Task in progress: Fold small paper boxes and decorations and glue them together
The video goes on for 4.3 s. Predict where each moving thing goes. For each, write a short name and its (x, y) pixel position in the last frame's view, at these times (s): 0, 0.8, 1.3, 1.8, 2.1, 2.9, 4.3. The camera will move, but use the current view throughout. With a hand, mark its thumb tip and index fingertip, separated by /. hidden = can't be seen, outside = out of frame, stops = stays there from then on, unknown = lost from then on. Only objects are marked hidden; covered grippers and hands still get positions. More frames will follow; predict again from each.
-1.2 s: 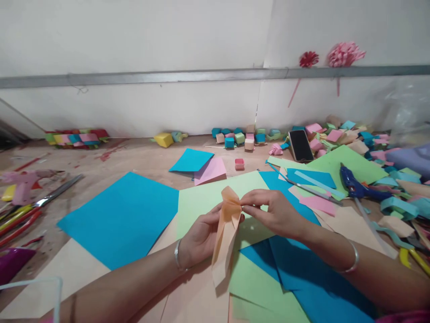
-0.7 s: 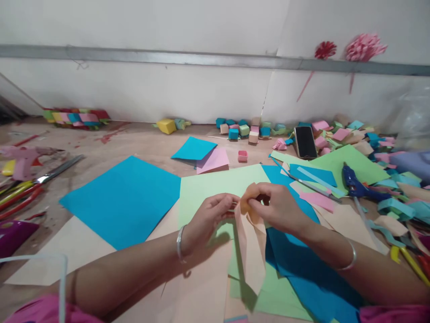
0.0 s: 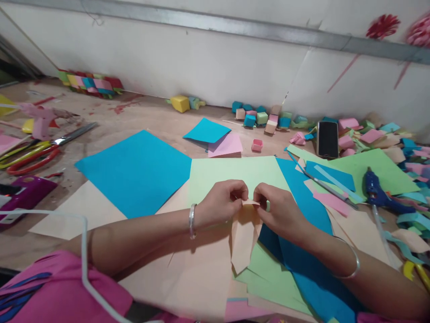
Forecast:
peach folded paper box: (245, 233) (251, 234) (252, 238) (244, 246) (242, 248) (241, 227) (253, 178)
left hand: (241, 204)/(247, 204) (245, 204)/(249, 207) (248, 206)/(249, 212) (237, 213)/(234, 222) (232, 218)/(229, 228) (245, 186)/(261, 205) (254, 201)/(255, 189)
right hand: (263, 206)/(258, 205) (259, 210)/(258, 212) (260, 206)/(262, 216) (264, 212)/(261, 227) (258, 215)/(260, 230) (261, 201)/(267, 214) (262, 184)/(262, 183)

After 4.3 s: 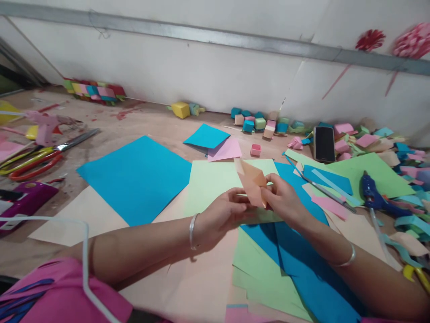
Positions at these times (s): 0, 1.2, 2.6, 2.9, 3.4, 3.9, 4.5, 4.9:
peach folded paper box: (252, 182) (246, 192) (252, 197) (256, 198) (255, 195) (252, 193) (255, 208) (255, 209)
left hand: (253, 205)/(254, 193) (257, 214)/(248, 205) (257, 214)/(253, 187) (248, 201)/(250, 198) (246, 197)/(250, 196) (243, 193)/(244, 192) (248, 202)/(250, 202) (247, 191)/(262, 201)
right hand: (261, 188)/(261, 187) (254, 198)/(249, 199) (258, 197)/(253, 192) (261, 194)/(254, 189) (263, 196)/(254, 188) (257, 197)/(257, 195) (253, 202)/(250, 206) (256, 201)/(251, 205)

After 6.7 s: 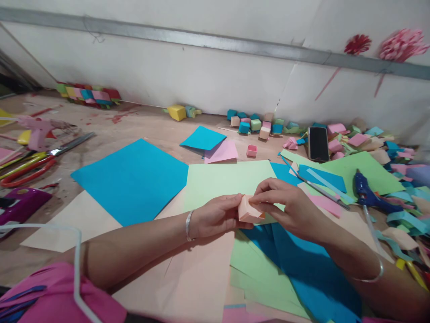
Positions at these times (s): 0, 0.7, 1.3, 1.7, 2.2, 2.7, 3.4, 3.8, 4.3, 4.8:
peach folded paper box: (249, 210) (246, 210) (246, 208) (244, 208) (243, 204) (242, 205) (237, 202) (240, 199) (241, 204) (237, 206)
left hand: (245, 195)/(256, 202) (254, 206)/(256, 199) (250, 209)/(253, 199) (247, 208)/(254, 204) (248, 206)/(249, 199) (236, 203)/(242, 204) (238, 193)/(234, 198) (240, 192)/(246, 188) (240, 196)/(250, 192) (238, 195)/(247, 194)
right hand: (261, 205)/(254, 211) (254, 207)/(248, 202) (257, 202)/(259, 212) (256, 202)/(257, 212) (250, 199)/(248, 203) (251, 205)/(243, 201) (242, 193)/(233, 198) (248, 190)/(238, 203) (246, 192)/(237, 205) (249, 201)/(240, 200)

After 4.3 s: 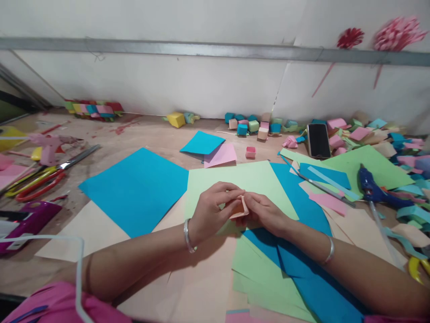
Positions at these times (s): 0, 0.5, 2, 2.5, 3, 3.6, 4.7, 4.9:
peach folded paper box: (239, 207) (235, 209) (261, 190) (262, 190) (263, 191) (258, 179) stops
small light green paper sheet: hidden hidden hidden hidden hidden (354, 163) (344, 153) (342, 172)
left hand: (239, 199)/(248, 194) (236, 198)/(245, 197) (250, 317)/outside unknown
right hand: (244, 195)/(237, 208) (248, 204)/(239, 202) (265, 187)/(264, 190) (268, 186)/(271, 193) (269, 183)/(273, 192) (296, 158)/(292, 158) (374, 144)/(367, 138) (355, 153)/(348, 150)

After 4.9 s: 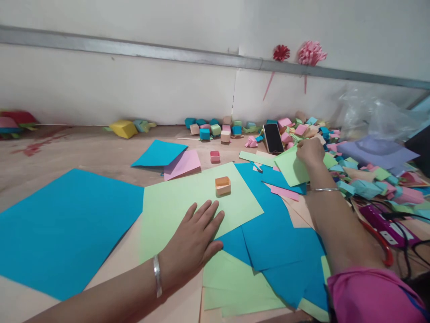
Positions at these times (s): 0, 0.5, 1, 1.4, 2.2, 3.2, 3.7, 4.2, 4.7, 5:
light green paper strip: (258, 158) (256, 157) (273, 141) (254, 155) (210, 223) (201, 209) (189, 199) (207, 215) (209, 214) (209, 211)
small light green paper sheet: (293, 165) (284, 173) stops
left hand: (223, 244)/(227, 216) (224, 243)/(228, 215) (224, 243)/(228, 215) (224, 244)/(228, 216) (202, 216)/(204, 219) (194, 211)/(195, 213) (188, 203)/(193, 207) (201, 225)/(201, 229) (202, 229)/(201, 231) (204, 221)/(200, 228)
right hand: (299, 147)/(295, 146) (260, 161)/(256, 154) (272, 135)/(277, 135) (255, 150)/(257, 145) (228, 221)/(228, 218) (234, 199)/(236, 202) (237, 193)/(235, 199) (245, 212)/(242, 217) (242, 213)/(243, 219) (240, 210)/(244, 216)

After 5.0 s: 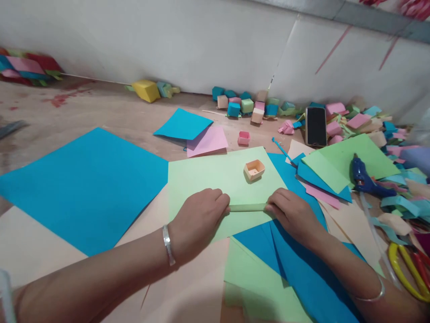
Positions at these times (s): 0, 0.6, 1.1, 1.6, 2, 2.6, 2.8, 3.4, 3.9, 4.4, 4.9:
light green paper strip: (247, 205) (246, 209) (247, 213) (248, 211) (248, 213) (250, 214) (249, 211) (251, 209) (253, 210) (247, 210) (252, 213)
left hand: (227, 208)/(222, 214) (227, 209)/(221, 211) (233, 217)/(226, 219) (228, 209)/(228, 217) (230, 211)/(228, 221) (230, 215)/(236, 220) (229, 215)/(237, 213) (216, 220)/(243, 216) (218, 219)/(243, 216) (212, 217)/(236, 214) (230, 233)/(238, 231)
right hand: (267, 204)/(270, 210) (269, 210)/(268, 208) (269, 211)/(269, 216) (271, 210)/(271, 217) (273, 211)/(268, 215) (270, 209)/(279, 219) (269, 207)/(286, 218) (275, 204)/(284, 212) (281, 204)/(280, 206) (280, 205)/(278, 199) (279, 213)/(273, 218)

